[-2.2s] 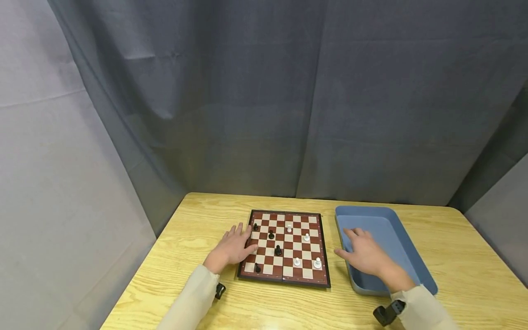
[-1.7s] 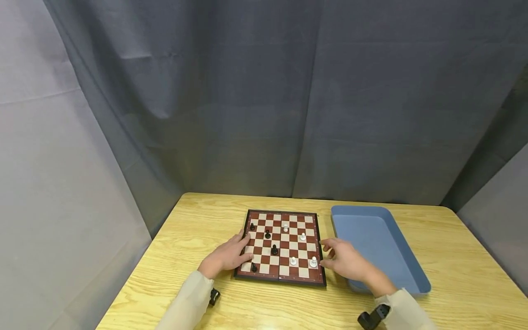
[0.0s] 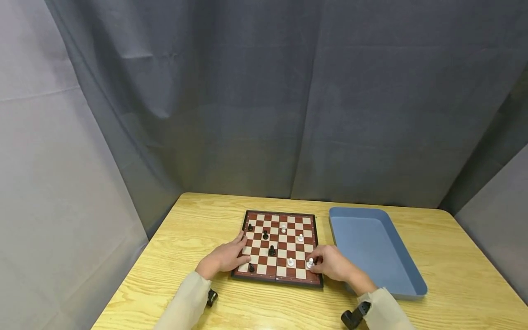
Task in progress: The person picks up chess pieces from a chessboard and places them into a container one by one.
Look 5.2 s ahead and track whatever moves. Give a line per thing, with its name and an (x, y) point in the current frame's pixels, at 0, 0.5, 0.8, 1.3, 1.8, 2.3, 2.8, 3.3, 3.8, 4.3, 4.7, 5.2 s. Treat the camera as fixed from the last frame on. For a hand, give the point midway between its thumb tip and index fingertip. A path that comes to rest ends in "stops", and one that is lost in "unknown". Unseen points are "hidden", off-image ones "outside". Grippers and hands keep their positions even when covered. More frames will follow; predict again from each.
white chess piece: (309, 263) (309, 264) (309, 264) (309, 264) (309, 262) (314, 257) (322, 249) (330, 240) (339, 234) stops
right hand: (313, 262) (313, 265) (314, 265) (313, 263) (314, 261) (318, 257) (326, 250) (334, 242) (342, 235) (345, 232) (346, 231) (346, 227)

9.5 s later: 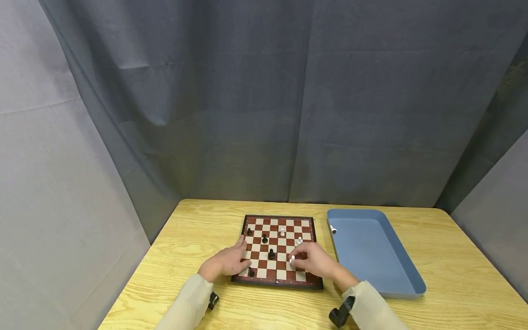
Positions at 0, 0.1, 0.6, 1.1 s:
white chess pawn: (292, 260) (293, 259) (298, 252) (308, 243)
right hand: (296, 258) (298, 257) (303, 251) (312, 242)

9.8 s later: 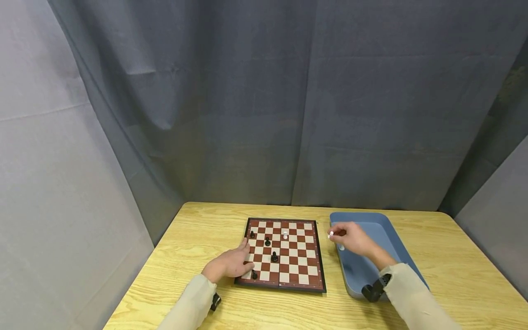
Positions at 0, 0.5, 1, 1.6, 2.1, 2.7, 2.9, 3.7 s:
white chess pawn: (331, 235) (347, 237) (361, 238) (365, 241) (358, 243) (345, 246) stops
right hand: (334, 234) (350, 236) (363, 237) (367, 240) (360, 242) (360, 242) (359, 240) (336, 233)

